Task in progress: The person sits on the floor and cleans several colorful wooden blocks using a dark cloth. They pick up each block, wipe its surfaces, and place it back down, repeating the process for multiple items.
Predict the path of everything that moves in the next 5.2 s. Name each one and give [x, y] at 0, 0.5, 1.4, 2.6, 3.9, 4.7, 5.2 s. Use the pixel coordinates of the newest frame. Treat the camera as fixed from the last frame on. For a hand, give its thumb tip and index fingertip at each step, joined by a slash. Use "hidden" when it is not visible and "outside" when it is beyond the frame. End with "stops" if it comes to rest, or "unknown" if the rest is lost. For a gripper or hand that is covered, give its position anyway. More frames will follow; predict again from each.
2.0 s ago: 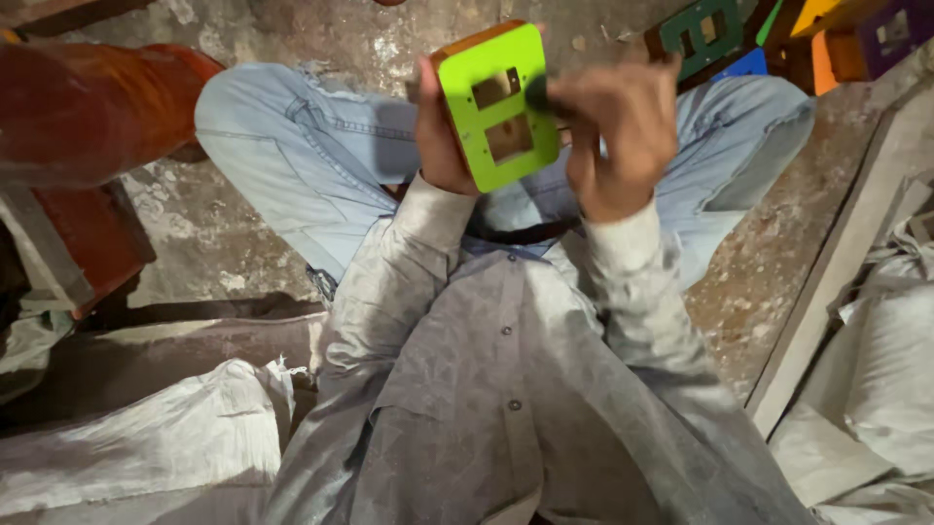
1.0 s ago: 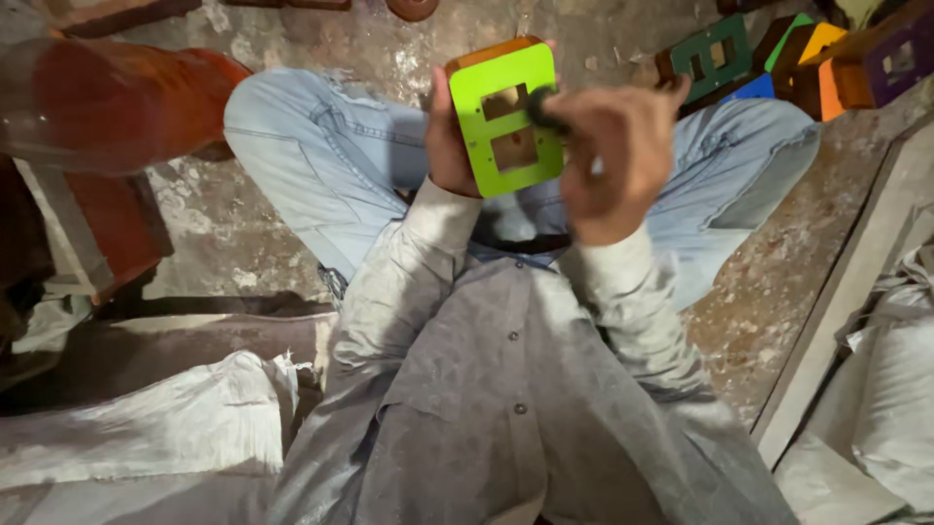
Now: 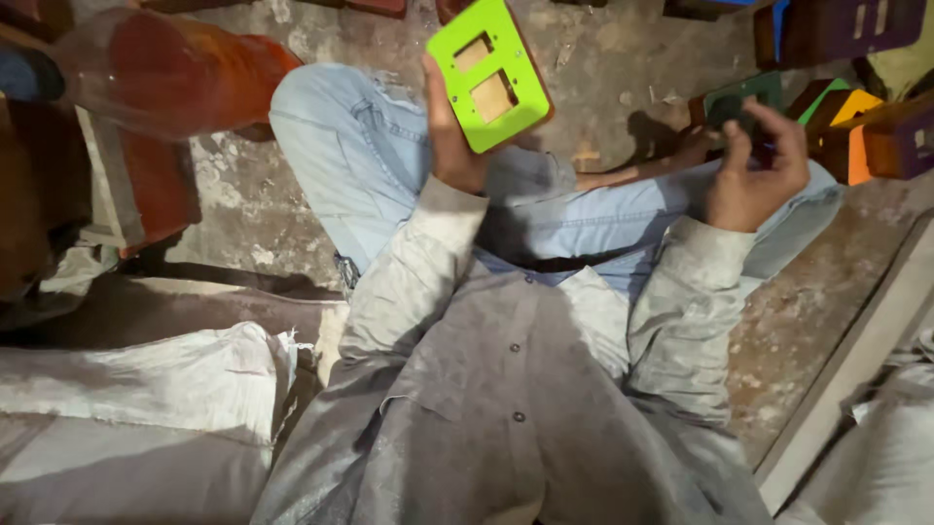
lime green wooden block: [487, 73] [481, 90] [577, 47] outside outside outside outside
dark cloth wad: [730, 112] [734, 110] [748, 108] [729, 108] [679, 111] stops
left hand: [422, 69]/[469, 41] [472, 100]/[474, 55] [603, 96]/[560, 9] outside outside outside outside
right hand: [739, 119]/[753, 102] [737, 122]/[753, 104] [755, 120]/[773, 102] [731, 121]/[747, 106] [687, 119]/[699, 101] stops

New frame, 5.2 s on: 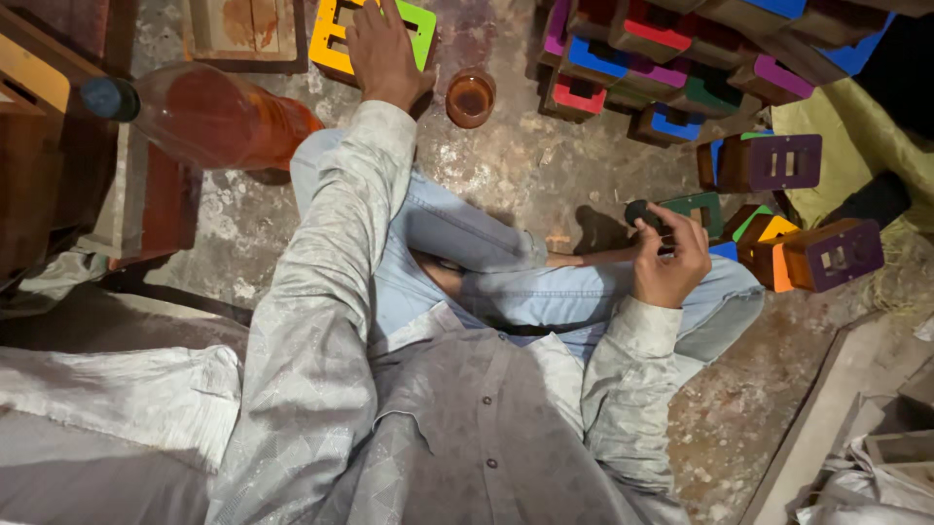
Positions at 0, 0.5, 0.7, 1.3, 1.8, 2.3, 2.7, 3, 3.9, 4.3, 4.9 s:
lime green wooden block: [414, 32] [381, 42] [384, 38] [384, 46] [403, 63] stops
dark cloth wad: [639, 214] [642, 213] [648, 210] [651, 214] [651, 211] [640, 218] [633, 222] [633, 223] [648, 223] [688, 218] [626, 229]
purple wooden block: [841, 255] [841, 255] [841, 255] [841, 255] [841, 255] [841, 255] [824, 261] [826, 264] [907, 347] [741, 359] [705, 368]
left hand: [430, 74]/outside [449, 28]/[445, 27] [453, 19]/[448, 19] [451, 6]/[449, 7] [512, 30]/[514, 6] [778, 311]/[828, 267] [770, 286]/[828, 264] [764, 298]/[816, 270] [822, 361]/[853, 329] [674, 348]/[697, 337] [639, 363]/[692, 297]
right hand: [643, 221]/[652, 208] [649, 220]/[657, 209] [650, 220]/[661, 208] [656, 222]/[665, 208] [661, 213]/[668, 204] [635, 228]/[643, 215] [634, 237]/[637, 223] [630, 235]/[639, 219] [643, 230]/[655, 215] [699, 227]/[698, 217] [641, 240]/[616, 247]

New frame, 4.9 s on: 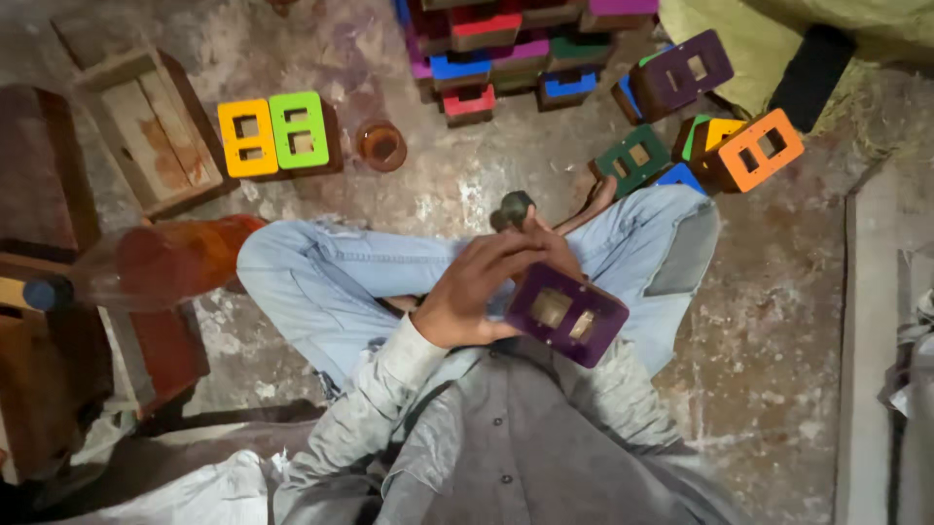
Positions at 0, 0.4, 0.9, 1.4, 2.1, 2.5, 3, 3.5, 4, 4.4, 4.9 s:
dark cloth wad: [515, 209] [538, 187] [475, 171] [392, 156] [345, 137] [347, 138] [340, 137] [338, 128] [339, 137] [256, 209] [237, 200]
purple wooden block: [566, 314] [420, 289] [345, 242] [292, 241] [268, 233] [269, 232] [265, 232] [269, 231] [282, 234] [306, 226] [307, 234]
left hand: [529, 329]/[538, 255] [389, 272]/[400, 225] [281, 241]/[347, 196] [235, 266]/[278, 206] [217, 256]/[256, 199] [219, 257]/[258, 197] [215, 256]/[252, 198] [220, 256]/[257, 199] [234, 253]/[266, 204] [262, 246]/[291, 206] [260, 248]/[292, 205]
right hand: [532, 213]/[514, 228] [546, 200]/[552, 194] [491, 182]/[481, 161] [398, 164]/[397, 144] [351, 136]/[343, 121] [350, 140]/[343, 128] [346, 135]/[336, 121] [345, 131]/[336, 118] [345, 126]/[335, 113] [284, 203]/[257, 189] [264, 212]/[235, 206]

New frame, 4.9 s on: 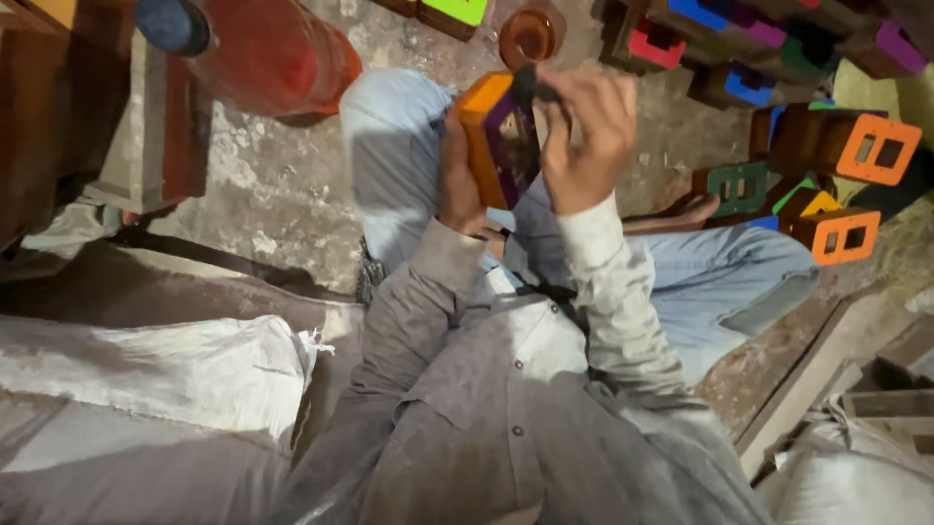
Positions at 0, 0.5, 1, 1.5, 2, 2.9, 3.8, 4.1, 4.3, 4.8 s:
dark cloth wad: [531, 83] [526, 91] [538, 108] [534, 93] [548, 104] [539, 190] [496, 148] [510, 192] [504, 126] [513, 166]
purple wooden block: [504, 139] [499, 142] [501, 148] [504, 147] [503, 148] [497, 147] [503, 150] [510, 144] [515, 156] [524, 160]
left hand: [444, 125]/[490, 91] [447, 126]/[494, 92] [436, 126]/[487, 99] [436, 110]/[509, 99] [436, 114]/[499, 100] [426, 124]/[472, 102] [445, 119]/[504, 119] [454, 112]/[514, 108] [465, 112]/[527, 111] [468, 117]/[526, 114]
right hand: [547, 114]/[530, 91] [547, 130]/[527, 99] [569, 122]/[551, 99] [575, 114]/[550, 92] [586, 125]/[562, 109] [564, 211]/[562, 188] [525, 171]/[504, 150] [539, 200]/[514, 175] [541, 159]/[517, 129] [553, 183]/[522, 161]

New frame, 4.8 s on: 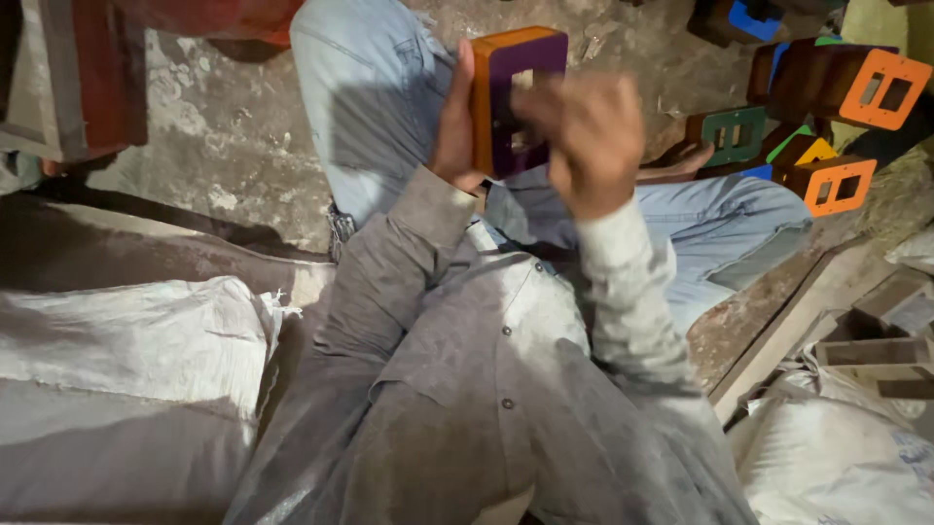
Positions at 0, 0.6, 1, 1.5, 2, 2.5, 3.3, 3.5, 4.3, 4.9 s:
dark cloth wad: [512, 104] [538, 117] [528, 129] [571, 78] [554, 148] [567, 101] [503, 145] [524, 80] [699, 136] [757, 150]
purple wooden block: [521, 101] [521, 93] [515, 95] [519, 98] [517, 100] [516, 106] [533, 106] [526, 114] [542, 115] [631, 62]
left hand: [458, 48]/[524, 45] [453, 44]/[520, 46] [444, 51]/[521, 47] [445, 49]/[532, 49] [441, 47]/[530, 50] [442, 50]/[533, 45] [463, 57]/[529, 63] [464, 63]/[532, 64] [467, 59]/[526, 57] [630, 47]/outside
right hand: [556, 124]/[523, 97] [573, 141]/[557, 111] [563, 148]/[552, 111] [598, 98]/[590, 65] [591, 154]/[571, 136] [600, 113]/[588, 92] [533, 156]/[517, 135] [577, 106]/[555, 72] [706, 151]/[720, 127] [755, 166]/[776, 148]

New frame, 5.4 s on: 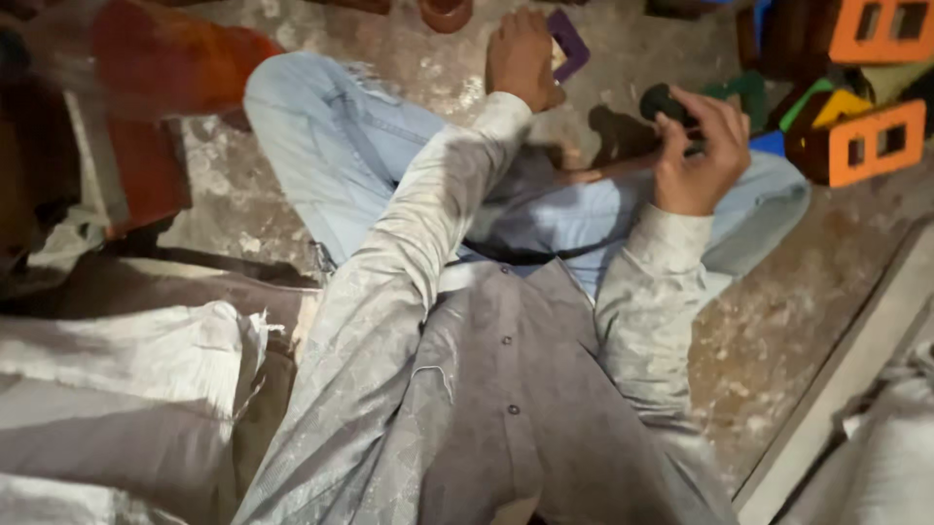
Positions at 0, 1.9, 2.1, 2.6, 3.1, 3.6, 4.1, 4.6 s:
dark cloth wad: [661, 104] [667, 107] [664, 117] hidden hidden hidden [741, 113] [660, 131]
purple wooden block: [562, 45] hidden outside stops
orange wooden block: hidden hidden hidden outside outside outside [620, 123] [616, 133]
right hand: [667, 122]/[676, 96] [668, 116]/[681, 95] [667, 120]/[675, 103] [621, 141]/[634, 115] [618, 140]/[621, 111] [648, 116]/[659, 90] [738, 138]/[767, 111] [698, 138]/[700, 114]

